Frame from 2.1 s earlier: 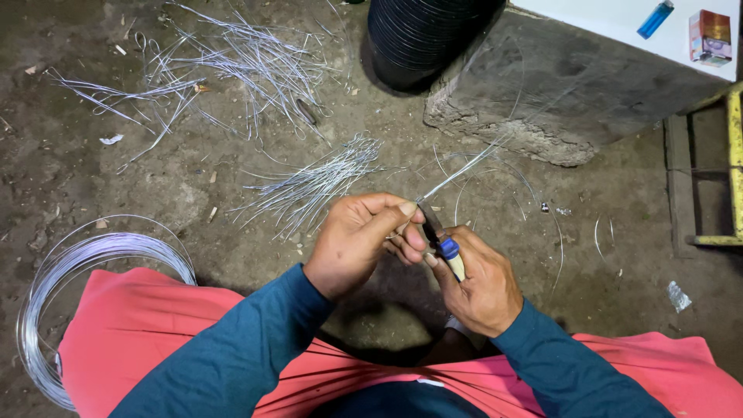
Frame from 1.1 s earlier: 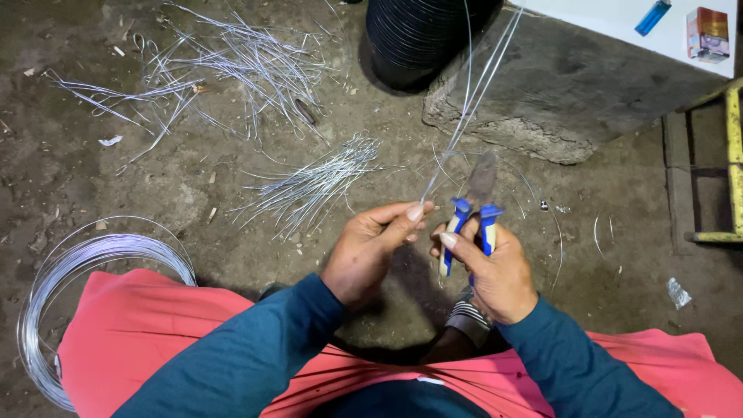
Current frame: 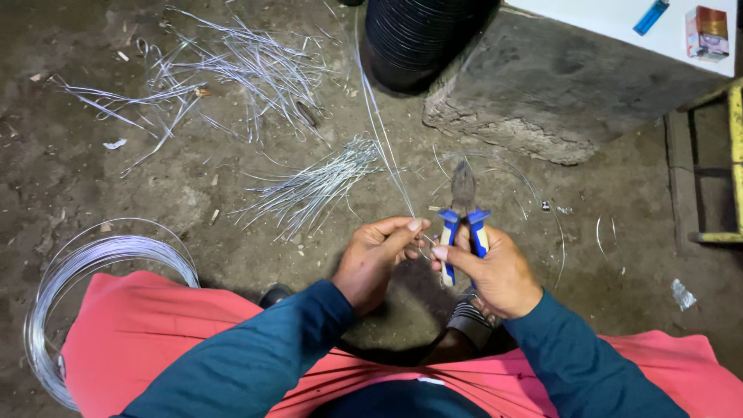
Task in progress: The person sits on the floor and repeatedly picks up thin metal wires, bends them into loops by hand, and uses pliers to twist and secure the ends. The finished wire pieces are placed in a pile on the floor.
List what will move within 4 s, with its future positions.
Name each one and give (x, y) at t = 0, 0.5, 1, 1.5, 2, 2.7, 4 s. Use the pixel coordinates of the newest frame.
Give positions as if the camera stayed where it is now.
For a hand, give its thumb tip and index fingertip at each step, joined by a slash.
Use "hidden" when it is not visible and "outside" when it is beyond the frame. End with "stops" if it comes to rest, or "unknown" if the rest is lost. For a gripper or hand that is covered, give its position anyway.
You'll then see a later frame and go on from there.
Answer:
blue and cream handled pliers: (463, 216) (456, 231) (437, 246) (449, 219) (446, 228) (445, 229) (449, 243)
bunch of long silver wires with looped end: (392, 174) (340, 151) (285, 120) (366, 137) (409, 187) (412, 193) (406, 211)
left hand: (413, 226)/(426, 227) (322, 132)/(337, 126) (270, 106)/(285, 97) (361, 151)/(366, 149) (405, 196)/(405, 195) (407, 201)/(404, 198) (409, 214)/(406, 225)
right hand: (440, 252)/(467, 258) (437, 264)/(463, 270) (423, 275)/(444, 278) (441, 241)/(447, 246) (439, 245)/(442, 227) (437, 246)/(446, 238) (444, 264)/(447, 277)

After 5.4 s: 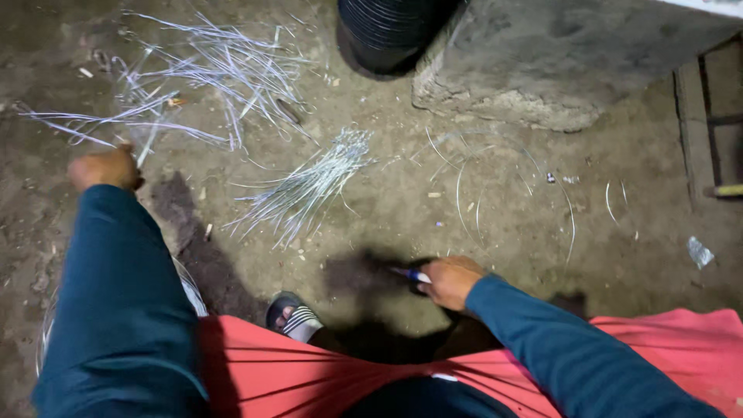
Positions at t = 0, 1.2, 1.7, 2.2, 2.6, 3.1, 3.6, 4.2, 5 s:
bunch of long silver wires: hidden (460, 165) (460, 165) (456, 166) (464, 161) (480, 153) (499, 150) (514, 115) (442, 175)
short silver tie wire: hidden hidden hidden (335, 151) (345, 120) (337, 113) (325, 150) (301, 139) (316, 121)
left hand: (142, 157)/(133, 151) (338, 170)/(345, 160) (343, 153)/(344, 148) (341, 149)/(339, 146) (347, 122)/(343, 120) (341, 116)/(335, 114) (322, 153)/(319, 148) (309, 145)/(304, 138) (327, 137)/(337, 123)
right hand: (425, 288)/(432, 283) (451, 199)/(452, 187) (454, 185)/(459, 181) (457, 176)/(460, 178) (456, 165)/(458, 158) (477, 153)/(480, 150) (494, 144)/(496, 142) (520, 131)/(515, 130) (482, 222)/(477, 220)

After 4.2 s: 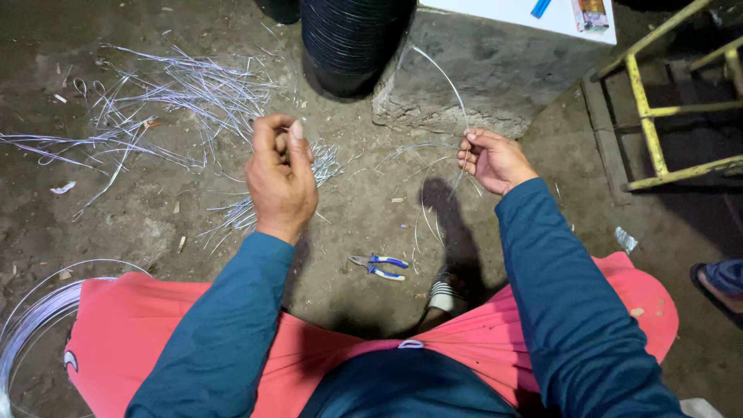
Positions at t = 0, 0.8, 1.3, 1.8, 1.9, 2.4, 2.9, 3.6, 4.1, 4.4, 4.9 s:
bunch of long silver wires: (466, 122) (407, 155) (342, 159) (365, 181) (372, 184) (383, 189) (421, 178) (432, 173) (434, 174) (434, 175) (430, 179)
short silver tie wire: (293, 123) (303, 123) (310, 124) hidden hidden hidden hidden hidden hidden hidden hidden
left hand: (299, 127)/(295, 123) (312, 135)/(319, 126) (314, 137)/(326, 124) (352, 165)/(367, 164) (365, 174)/(379, 174) (378, 187)/(392, 178) (396, 225)/(415, 223) (402, 226)/(423, 218) (405, 230)/(425, 220) (405, 232)/(425, 223) (390, 230)/(407, 235)
right hand: (472, 135)/(468, 135) (443, 192)/(439, 192) (406, 221)/(402, 220) (385, 204)/(381, 190) (383, 198)/(379, 188) (387, 197)/(382, 197) (462, 125)/(460, 128) (476, 121)/(475, 122) (474, 122)/(500, 97) (474, 122)/(496, 101) (476, 122)/(480, 105)

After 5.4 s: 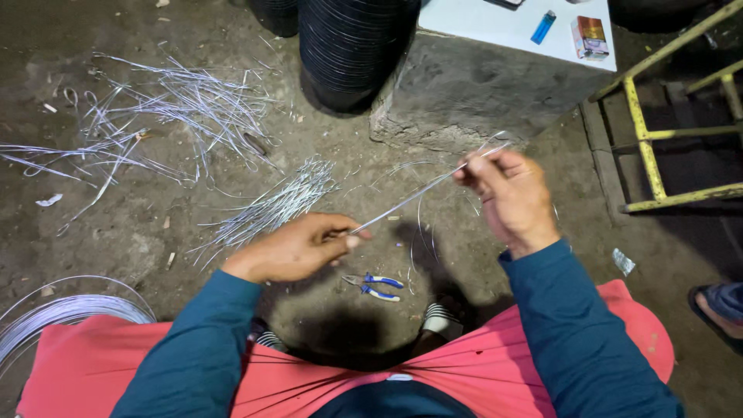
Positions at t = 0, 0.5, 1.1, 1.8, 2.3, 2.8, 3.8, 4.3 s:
bunch of long silver wires: (412, 199) (394, 212) (396, 219) (392, 221) (390, 221) (390, 219) (389, 232) (389, 237)
left hand: (362, 242)/(373, 239) (391, 215)/(387, 205) (388, 230)/(391, 216) (385, 228)/(388, 216) (383, 226)/(384, 222) (380, 225)/(384, 222) (380, 238)/(383, 233) (383, 240)/(384, 234)
right hand: (474, 163)/(469, 160) (408, 207)/(402, 205) (408, 218)/(401, 219) (426, 213)/(409, 210) (433, 216)/(414, 214) (413, 227)/(414, 219) (400, 240)/(395, 238) (405, 228)/(405, 224)

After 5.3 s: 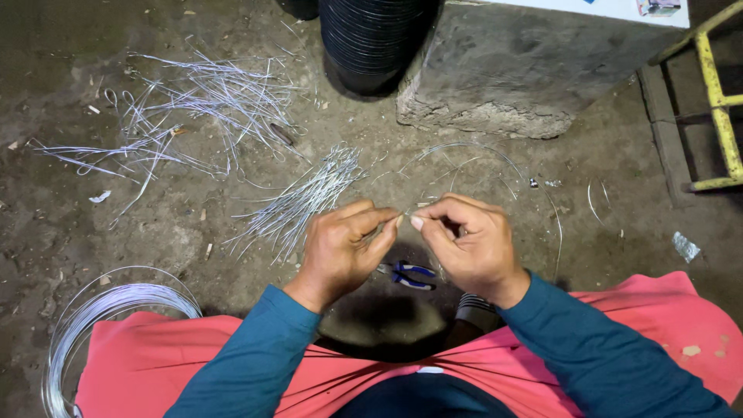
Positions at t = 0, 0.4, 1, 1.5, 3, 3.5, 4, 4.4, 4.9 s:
bunch of long silver wires: (406, 216) (416, 244) (414, 241) (405, 220) (409, 232) (409, 236) (417, 251) (410, 232) (409, 238)
left hand: (397, 225)/(396, 215) (408, 251)/(411, 248) (405, 248)/(408, 245) (396, 226)/(398, 219) (401, 238)/(402, 239) (401, 244)/(403, 238) (408, 259)/(407, 254) (402, 235)/(404, 241) (407, 242)/(410, 251)
right hand: (420, 222)/(420, 219) (428, 232)/(424, 235) (422, 229)/(420, 234) (419, 229)/(412, 228) (426, 239)/(426, 223) (422, 240)/(424, 231) (424, 259)/(426, 261) (420, 247)/(425, 226) (424, 246)/(419, 233)

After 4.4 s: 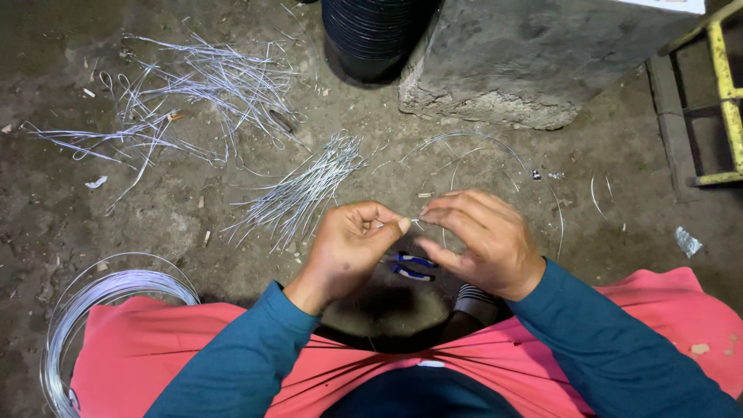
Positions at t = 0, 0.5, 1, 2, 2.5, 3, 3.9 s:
bunch of long silver wires: (412, 222) (411, 229) (427, 250) (415, 241) (419, 247) (417, 241) (391, 144)
left hand: (404, 225)/(405, 231) (409, 232)/(411, 241) (412, 260)/(417, 254) (404, 250)/(406, 243) (402, 260)/(406, 254) (402, 246)/(401, 241) (389, 224)/(372, 182)
right hand: (423, 238)/(428, 216) (426, 236)/(422, 223) (435, 246)/(434, 254) (425, 248)/(429, 246) (433, 251)/(435, 264) (427, 244)/(432, 243) (424, 207)/(415, 207)

